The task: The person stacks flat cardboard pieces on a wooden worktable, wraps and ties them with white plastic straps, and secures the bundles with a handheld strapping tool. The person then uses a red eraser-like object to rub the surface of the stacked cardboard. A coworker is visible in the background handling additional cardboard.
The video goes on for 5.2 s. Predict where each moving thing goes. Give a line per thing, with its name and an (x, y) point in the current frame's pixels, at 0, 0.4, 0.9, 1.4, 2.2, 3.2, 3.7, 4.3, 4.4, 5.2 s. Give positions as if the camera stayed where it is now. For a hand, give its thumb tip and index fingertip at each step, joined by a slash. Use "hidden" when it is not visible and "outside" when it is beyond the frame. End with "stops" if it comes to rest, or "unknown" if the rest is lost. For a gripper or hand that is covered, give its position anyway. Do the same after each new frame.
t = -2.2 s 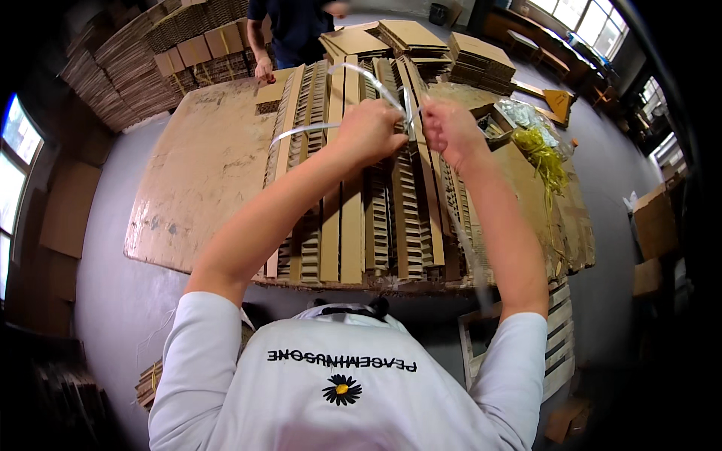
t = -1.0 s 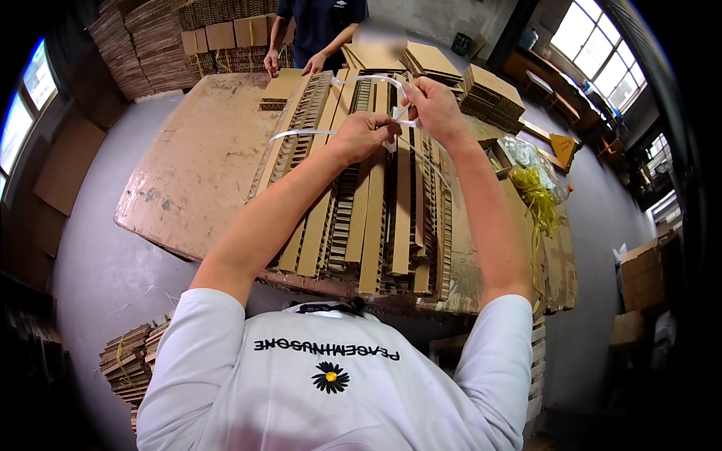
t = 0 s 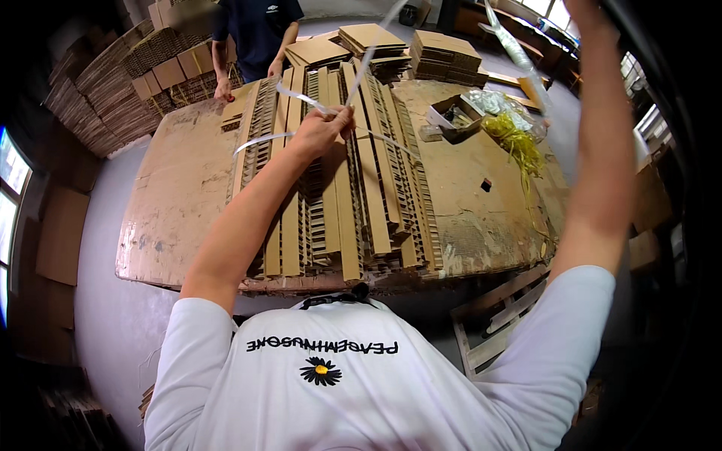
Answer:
white plastic strap: (344, 106) (343, 103) (358, 114) (373, 93) (377, 124) (357, 110) (191, 100) (131, 228) (138, 225) (184, 233)
left hand: (355, 109)/(356, 126) (343, 108)/(348, 123) (351, 96)/(355, 117) (307, 93)/(304, 83) (313, 90)/(321, 85) (253, 106)/(269, 123) (99, 117)/(105, 120) (115, 223)/(118, 225) (117, 222)/(119, 224) (147, 230)/(136, 243)

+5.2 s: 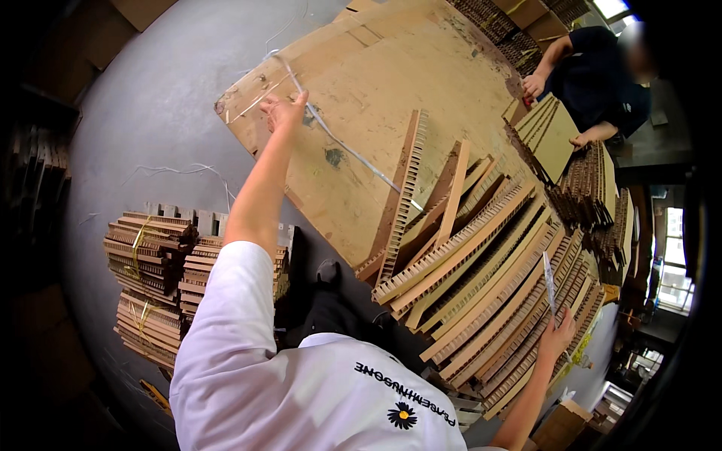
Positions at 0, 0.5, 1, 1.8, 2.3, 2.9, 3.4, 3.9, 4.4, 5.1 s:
white plastic strap: (344, 147) (537, 278) (537, 278) (537, 278) (537, 278) (537, 278) (537, 278) (537, 278) (536, 260) (347, 148)
bunch of honeycomb cardboard strips: (491, 265) (491, 265) (491, 265) (491, 265) (491, 265) (491, 265) (491, 265) (483, 267) (485, 261) (474, 268)
small red and black stamp block: (543, 346) (543, 346) (543, 346) (543, 346) (539, 344) (556, 388) (554, 408) (570, 414) (576, 343) (546, 371)
left hand: (293, 93)/(259, 93) (340, 136)/(338, 124) (401, 176)/(384, 166) (351, 314)/(322, 308) (295, 371)/(287, 375) (317, 299)/(309, 298) (397, 233)/(369, 204) (431, 242)/(406, 212) (410, 215)/(382, 187) (398, 180)/(370, 180)
right hand: (559, 312)/(570, 300) (560, 385)/(569, 381) (530, 396)/(530, 394) (538, 350)/(535, 349) (540, 337)/(539, 338) (558, 388)/(555, 385) (555, 408)/(551, 405) (571, 414)/(573, 407) (580, 336)/(574, 335) (544, 366)/(540, 365)

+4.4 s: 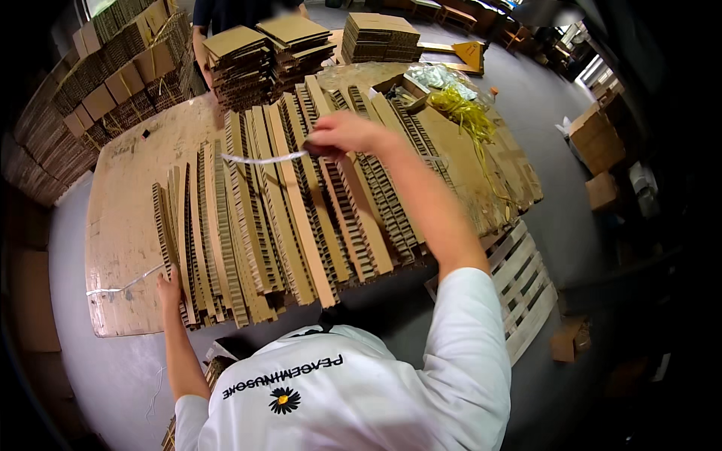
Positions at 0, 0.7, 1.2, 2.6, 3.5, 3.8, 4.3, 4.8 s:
white plastic strap: (299, 154) (135, 273) stops
bunch of honeycomb cardboard strips: (299, 203) (312, 216) (311, 223) (317, 207) (308, 200) (306, 212) (322, 213) (322, 226)
small red and black stamp block: (312, 147) (474, 171) (447, 173) (333, 128) (200, 263) (196, 262) (207, 251) (205, 247)
left hand: (176, 265)/(161, 270) (161, 258)/(165, 272) (183, 251)/(177, 259) (205, 261)/(193, 258) (192, 284)/(184, 278) (185, 289)/(183, 288) (216, 307)/(203, 297) (215, 274)/(203, 262)
right hand: (330, 132)/(334, 140) (471, 169)/(469, 174) (447, 174)/(451, 180) (348, 130)/(343, 131) (199, 260)/(204, 260) (197, 259)/(202, 262) (209, 245)/(212, 250) (207, 245)/(212, 247)

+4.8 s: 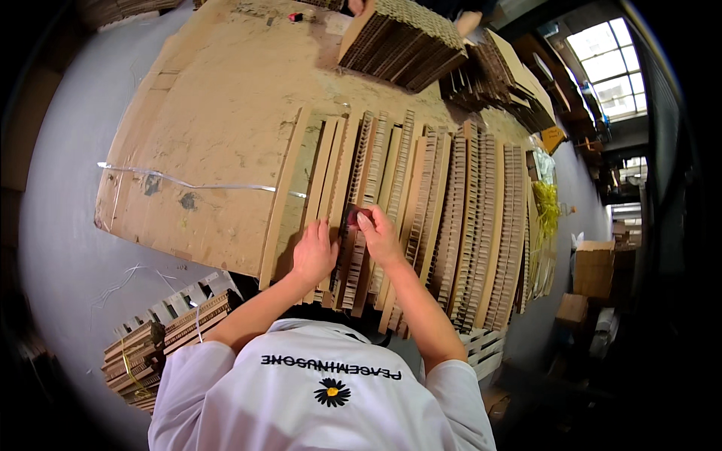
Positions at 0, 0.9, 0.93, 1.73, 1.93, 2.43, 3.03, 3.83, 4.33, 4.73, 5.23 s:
bunch of honeycomb cardboard strips: (400, 220) (400, 219) (400, 220) (382, 209) (380, 207) (384, 211) (388, 219) (383, 219) (391, 221) (384, 219) (364, 213)
small red and black stamp block: (357, 216) (394, 230) (395, 230) (341, 209) (329, 213) (338, 211) (340, 205) (317, 203) (369, 220) (339, 213) (330, 208)
left hand: (339, 243)/(327, 222) (378, 253)/(358, 226) (380, 253)/(362, 226) (303, 243)/(299, 217) (285, 233)/(279, 207) (316, 263)/(308, 235) (310, 256)/(307, 234) (285, 239)/(284, 219) (357, 269)/(338, 240) (328, 259)/(306, 228) (261, 214)/(247, 202)
right hand: (362, 216)/(359, 218) (401, 231)/(396, 232) (404, 230)/(399, 231) (350, 209)/(345, 213) (334, 212)/(332, 218) (346, 211)/(339, 214) (348, 205)/(342, 208) (324, 203)/(321, 205) (376, 221)/(370, 222) (345, 215)/(341, 216) (337, 208)/(332, 208)

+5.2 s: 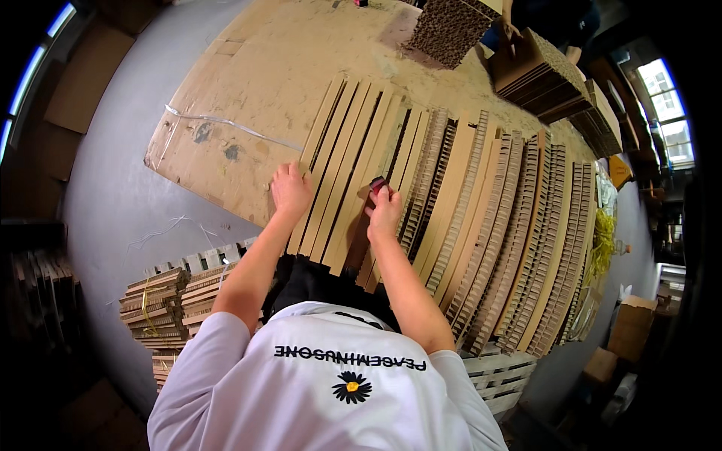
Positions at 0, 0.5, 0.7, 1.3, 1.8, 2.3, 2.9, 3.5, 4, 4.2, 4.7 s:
bunch of honeycomb cardboard strips: (412, 197) (428, 207) (425, 212) (416, 204) (421, 207) (414, 206) (415, 202) (416, 206) (408, 207) (411, 208) (415, 206)
small red and black stamp block: (378, 185) (431, 189) (428, 194) (410, 189) (409, 195) (407, 195) (398, 187) (427, 191) (413, 190) (415, 192) (415, 198)
left hand: (307, 178)/(295, 163) (382, 243)/(380, 217) (389, 247)/(385, 219) (379, 233)/(380, 212) (394, 249)/(397, 228) (384, 258)/(394, 243) (310, 176)/(298, 156) (394, 255)/(401, 241) (380, 248)/(384, 236) (377, 245)/(380, 233) (382, 254)/(384, 239)
right hand: (385, 186)/(380, 187) (437, 190)/(430, 190) (435, 198)/(428, 199) (417, 190)/(412, 197) (414, 196)/(411, 198) (412, 197)/(409, 200) (405, 188)/(400, 191) (433, 191)/(428, 192) (420, 191)/(416, 194) (421, 191)/(419, 197) (422, 198)/(418, 205)

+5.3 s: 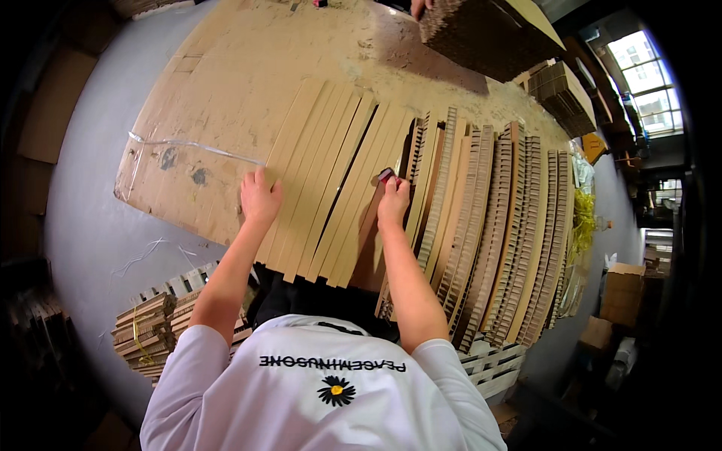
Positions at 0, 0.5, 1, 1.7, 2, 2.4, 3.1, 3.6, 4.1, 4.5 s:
bunch of honeycomb cardboard strips: (384, 203) (408, 210) (391, 212) stops
small red and black stamp block: (386, 176) (380, 181) (411, 161) (472, 141) (489, 136) (503, 132) (492, 121) (484, 75) (363, 127) (346, 109)
small black ink pad: hidden (509, 120) (509, 120) (512, 136) (513, 142) (497, 132) (488, 129) (480, 107) stops
left hand: (274, 183)/(260, 167) (278, 190)/(264, 176) (250, 131)/(244, 120) (241, 134)/(236, 122) (241, 133)/(237, 122) (241, 133)/(236, 122) (246, 132)/(241, 121) (245, 132)/(240, 122) (241, 162)/(232, 148) (235, 275)/(232, 271)
right hand: (393, 179)/(390, 186) (386, 184)/(384, 192) (416, 163)/(416, 160) (508, 114)/(509, 117) (524, 133)/(525, 137) (500, 131)/(504, 136) (495, 117)/(500, 121) (489, 73)/(486, 73) (377, 123)/(369, 123) (356, 105)/(350, 107)

